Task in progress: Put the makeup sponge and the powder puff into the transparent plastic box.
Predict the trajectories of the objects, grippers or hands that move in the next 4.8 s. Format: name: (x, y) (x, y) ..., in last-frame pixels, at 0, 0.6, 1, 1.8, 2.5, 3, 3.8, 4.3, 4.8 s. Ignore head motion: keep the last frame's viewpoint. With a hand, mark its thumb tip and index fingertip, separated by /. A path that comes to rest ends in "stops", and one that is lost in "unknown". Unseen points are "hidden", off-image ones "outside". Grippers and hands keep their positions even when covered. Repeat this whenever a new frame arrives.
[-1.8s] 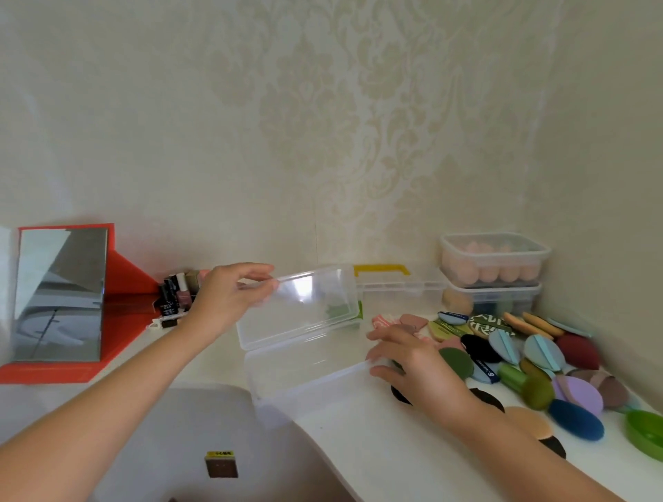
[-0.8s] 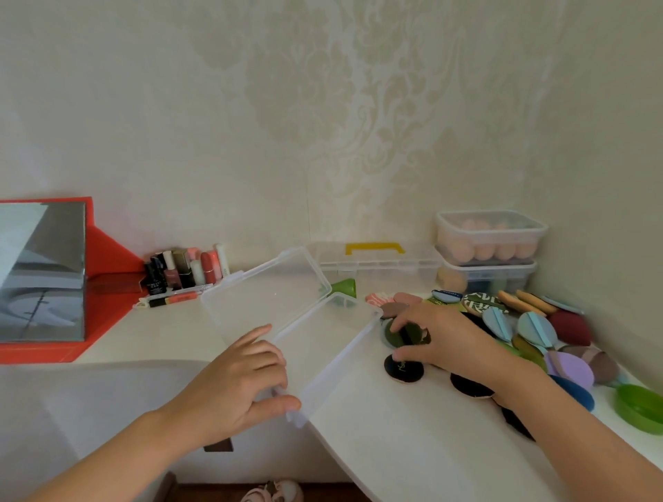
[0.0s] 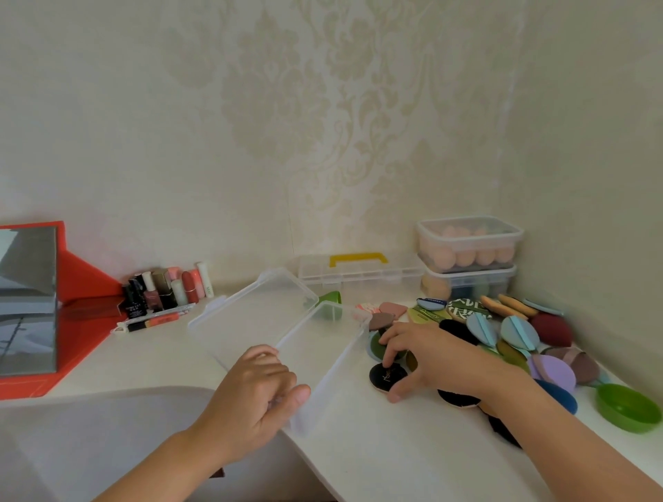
transparent plastic box with hinged lid: (309, 364) (301, 358) (276, 348) (295, 352) stops
green sponge holder case: (326, 304) (326, 304) (319, 300) (411, 307) (415, 309) (415, 309) (426, 309) (483, 302) (478, 357)
olive sponge with green handle: (504, 367) (504, 367) (504, 367) (504, 367) (494, 364) (556, 288) (495, 300) (512, 286) (480, 339)
green round cap: (628, 407) (628, 407) (628, 407) (628, 407) (628, 407) (628, 407) (628, 407) (628, 407) (638, 419)
left hand: (303, 375)/(274, 403) (267, 361)/(265, 391) (230, 367)/(229, 385) (217, 369)/(244, 350) (256, 350)/(264, 349) (385, 337)/(394, 334) (419, 322)/(424, 306) (527, 320)/(514, 302) (517, 380)/(505, 337)
right hand: (382, 396)/(377, 367) (429, 320)/(419, 304) (339, 300)/(323, 286) (416, 326)/(417, 296) (482, 364)/(505, 370) (544, 295)/(540, 274) (492, 292)/(495, 292) (508, 294)/(498, 275) (606, 427)/(583, 381)

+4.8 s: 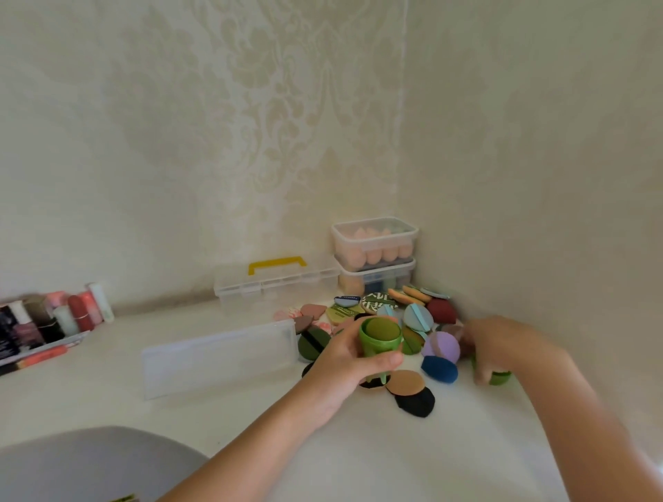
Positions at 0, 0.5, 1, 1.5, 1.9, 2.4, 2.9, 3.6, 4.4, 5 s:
transparent plastic box with hinged lid: (221, 357) (221, 357) (221, 357) (221, 357) (221, 357) (221, 357) (221, 357) (221, 357) (208, 394) (242, 373)
green sponge holder case: (380, 345) (341, 317) (249, 277) (220, 272) (222, 279) (238, 248) (248, 256) (224, 359) (208, 378) (224, 372)
olive sponge with green handle: (380, 329) (340, 291) (250, 249) hidden hidden hidden hidden hidden hidden hidden
green round cap: (496, 374) (423, 293) (243, 225) (227, 241) (228, 255) (245, 217) (268, 245) (244, 344) (214, 373) (230, 363)
dark red makeup sponge: (441, 311) (441, 311) (441, 311) (441, 311) (441, 311) (441, 311) (441, 311) (441, 311) (441, 311) (379, 309)
left hand: (408, 360)/(400, 325) (363, 326)/(362, 302) (250, 272)/(276, 279) (213, 263)/(247, 280) (217, 266)/(245, 292) (227, 233)/(262, 264) (275, 276)/(270, 253) (165, 371)/(191, 328) (197, 376)/(211, 376) (221, 386)/(234, 381)
right hand: (479, 385)/(464, 351) (400, 301)/(393, 277) (253, 231)/(237, 211) (238, 267)/(221, 230) (245, 289)/(220, 246) (266, 251)/(235, 199) (267, 279)/(246, 233) (216, 352)/(231, 338) (227, 348)/(224, 345) (435, 301)/(440, 296)

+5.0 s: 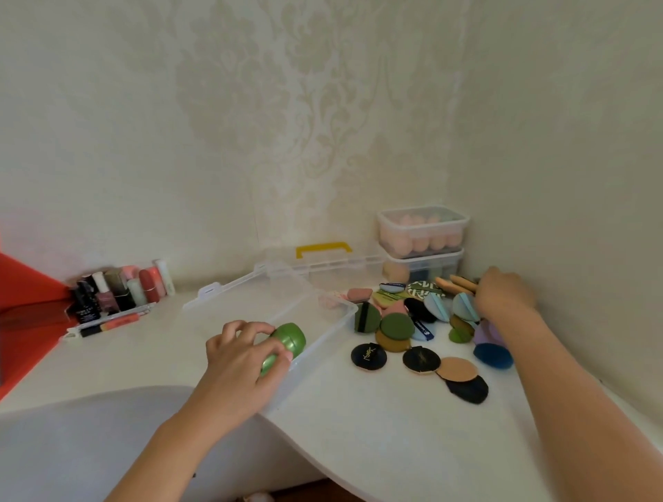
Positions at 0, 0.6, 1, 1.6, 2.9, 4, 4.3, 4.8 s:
transparent plastic box with hinged lid: (300, 347) (301, 346) (288, 361) (291, 360) (296, 351) stops
green sponge holder case: (282, 346) (283, 344) (260, 361) (272, 345) (277, 352) (272, 344) (275, 345) (283, 338)
dark red makeup sponge: (426, 293) (353, 288) (281, 350) (272, 384) stops
small green makeup sponge: (461, 331) (461, 331) (461, 331) (461, 331) (459, 334) (288, 352) (295, 367) (295, 367)
left hand: (284, 356)/(291, 355) (276, 357)/(290, 354) (274, 355)/(287, 337) (284, 356)/(283, 338) (289, 344)/(302, 319) (286, 345)/(289, 324) (274, 324)/(291, 318) (302, 339)/(300, 330)
right hand: (487, 291)/(492, 287) (358, 296)/(347, 276) (293, 348)/(273, 335) (280, 358)/(292, 340) (466, 334)/(448, 298) (297, 342)/(288, 342) (284, 341)/(303, 352) (426, 307)/(399, 301)

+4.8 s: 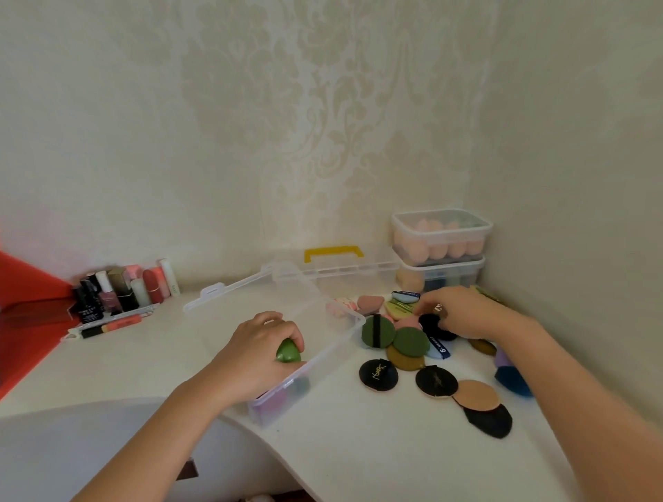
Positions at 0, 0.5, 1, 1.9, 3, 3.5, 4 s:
green sponge holder case: (287, 352) (288, 350) (288, 350) hidden hidden hidden (295, 365)
plain black powder puff: (437, 326) (440, 318) (319, 321) (304, 343) (298, 342) stops
tan teardrop powder puff: (466, 301) (466, 301) (466, 301) hidden (324, 282) (307, 317) (322, 318)
left hand: (307, 353)/(305, 343) (296, 349)/(303, 338) (295, 333)/(300, 334) (317, 338)/(310, 339) (312, 326)/(311, 307) (310, 332)/(299, 320) (313, 322)/(311, 302)
right hand: (442, 321)/(413, 313) (437, 316)/(425, 303) (316, 309)/(315, 297) (442, 301)/(447, 291) (329, 272)/(323, 259) (309, 301)/(303, 299) (324, 308)/(323, 293)

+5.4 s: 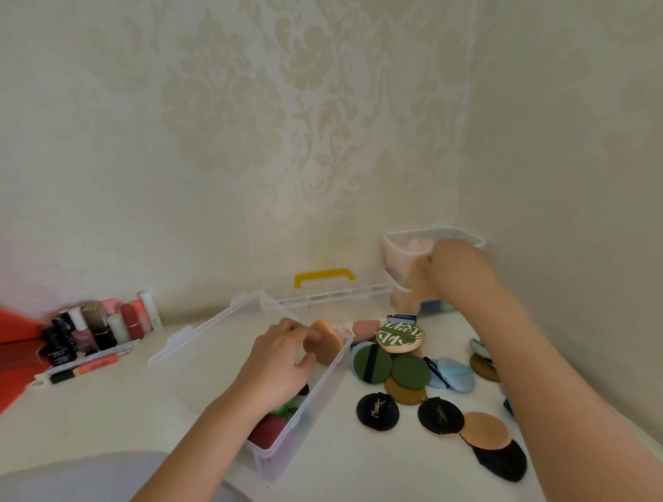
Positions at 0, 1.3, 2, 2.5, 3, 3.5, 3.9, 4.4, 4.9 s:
tan puff with olive lettered back: (420, 277) (322, 348) (323, 347) (322, 345) (321, 350) (321, 346) (321, 343) stops
tan puff with yellow-green back: hidden hidden (422, 325) (387, 271) (308, 310) (310, 332) (308, 338) (316, 349) (314, 347)
round beige puff with green patterned back: (399, 335) (399, 335) (399, 335) (399, 335) (399, 335) (399, 335) (399, 335) (400, 340) (392, 313)
small blue puff with navy ribbon: (402, 320) (402, 320) (406, 306) (394, 334) stops
left hand: (315, 347)/(323, 327) (302, 346)/(321, 340) (307, 346)/(321, 338) (300, 341)/(318, 332) (286, 341)/(304, 332) (303, 349)/(295, 320) (297, 348)/(300, 316) (297, 347)/(314, 347) (296, 346)/(304, 323)
right hand: (430, 262)/(433, 262) (423, 301)/(421, 303) (411, 313)/(421, 304) (392, 258)/(373, 257) (312, 309)/(308, 315) (304, 340)/(322, 339) (314, 340)/(319, 329) (378, 338)/(377, 315) (395, 296)/(391, 291)

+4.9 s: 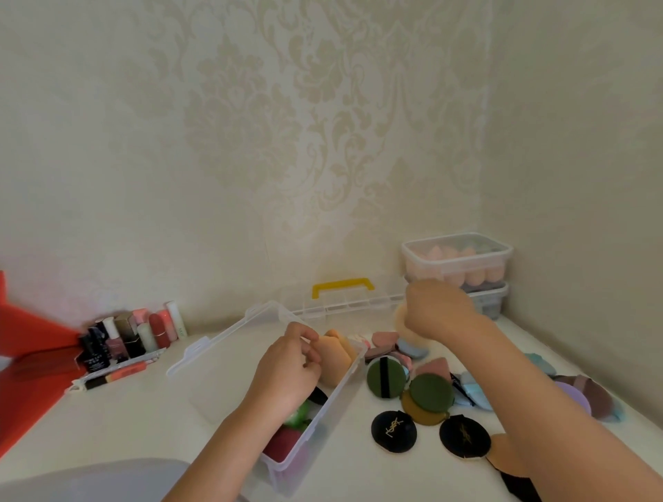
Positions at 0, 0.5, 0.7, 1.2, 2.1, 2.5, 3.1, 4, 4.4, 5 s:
transparent plastic box with hinged lid: (311, 412) (311, 412) (311, 412) (311, 412) (311, 412) (311, 412) (251, 428) (221, 430) (222, 426) (239, 424)
plain black powder puff: (317, 395) (317, 395) (317, 395) (317, 395) (315, 382) (316, 382) (255, 404) stops
tan puff with yellow-green back: (330, 359) (330, 376) hidden hidden hidden (334, 357) (334, 357) hidden hidden hidden
round beige puff with green patterned back: (409, 324) (331, 344) (329, 350) (320, 366) (322, 359) (327, 365) (268, 394) stops
left hand: (312, 357)/(319, 334) (302, 352)/(316, 331) (309, 353)/(320, 330) (295, 357)/(325, 339) (313, 378)/(328, 342) (313, 379)/(330, 341) (245, 356)/(208, 319) (256, 378)/(251, 352) (262, 388)/(257, 351) (279, 450)/(269, 348)
right hand: (413, 306)/(410, 301) (335, 336)/(340, 330) (329, 349)/(344, 342) (323, 356)/(334, 356) (327, 364)/(339, 364) (354, 367)/(353, 320) (295, 400)/(308, 350) (260, 409)/(267, 345) (267, 405)/(259, 381) (300, 410)/(288, 354)

